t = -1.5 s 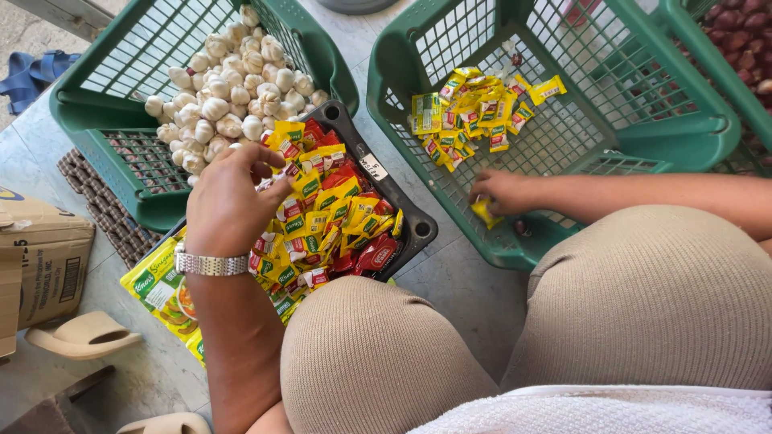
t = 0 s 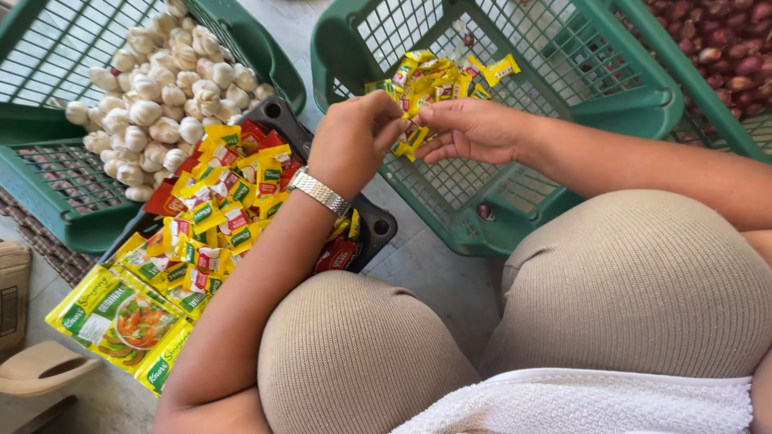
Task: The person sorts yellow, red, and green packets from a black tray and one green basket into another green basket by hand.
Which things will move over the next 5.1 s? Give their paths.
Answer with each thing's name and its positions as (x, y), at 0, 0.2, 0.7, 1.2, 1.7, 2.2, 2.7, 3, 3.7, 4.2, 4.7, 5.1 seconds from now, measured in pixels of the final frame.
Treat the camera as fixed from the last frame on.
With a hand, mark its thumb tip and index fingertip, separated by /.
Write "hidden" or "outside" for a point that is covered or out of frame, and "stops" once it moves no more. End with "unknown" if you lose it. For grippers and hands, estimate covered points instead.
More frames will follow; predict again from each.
yellow seasoning cube packet: (410, 142) (407, 140) (404, 143) (351, 114) (297, 131) (205, 242) (210, 249) stops
yellow seasoning cube packet: (501, 69) (501, 69) (501, 69) (501, 69) (468, 78) (461, 113) (468, 130) (412, 132) (317, 152) (297, 167) (153, 226) (188, 294)
left hand: (406, 124)/(396, 117) (395, 125)/(386, 122) (390, 134)/(379, 133) (335, 96)/(326, 95) (278, 101)/(281, 101) (185, 221)/(175, 218) (210, 164)/(196, 149) (341, 136)/(338, 116) (368, 168)/(360, 132) (362, 158)/(357, 146) (145, 230)/(140, 220) (187, 296)/(177, 291)
right hand: (426, 114)/(411, 124) (422, 134)/(415, 135) (421, 138)/(417, 142) (487, 102)/(475, 60) (501, 119)/(490, 72) (503, 127)/(491, 93) (511, 128)/(503, 110) (480, 126)/(474, 109) (402, 144)/(385, 121) (410, 144)/(394, 132) (424, 137)/(414, 129) (423, 138)/(412, 131)

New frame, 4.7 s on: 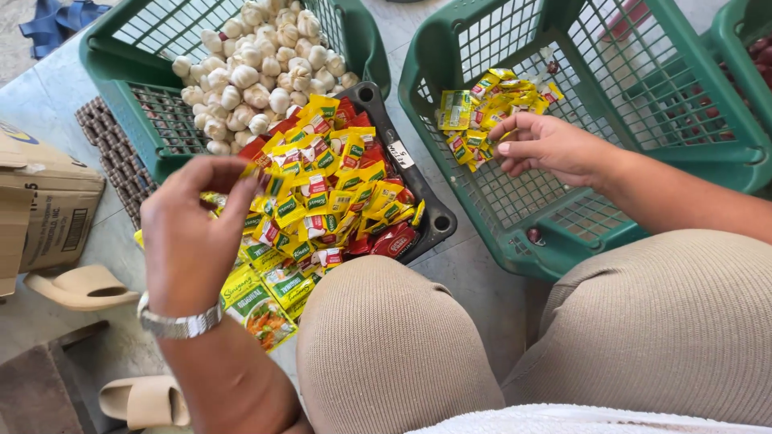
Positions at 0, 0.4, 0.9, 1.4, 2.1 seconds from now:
yellow seasoning cube packet: (247, 176) (255, 249) hidden hidden hidden
yellow seasoning cube packet: hidden hidden (532, 119) (526, 138) (496, 123)
left hand: (248, 178)/(244, 167) (256, 249)/(246, 242) (391, 153)/(384, 93) (497, 168)/(512, 130) (501, 142)/(491, 111)
right hand: (505, 147)/(494, 136) (502, 148)/(491, 138) (523, 134)/(516, 112) (539, 167)/(520, 134) (509, 114)/(505, 114)

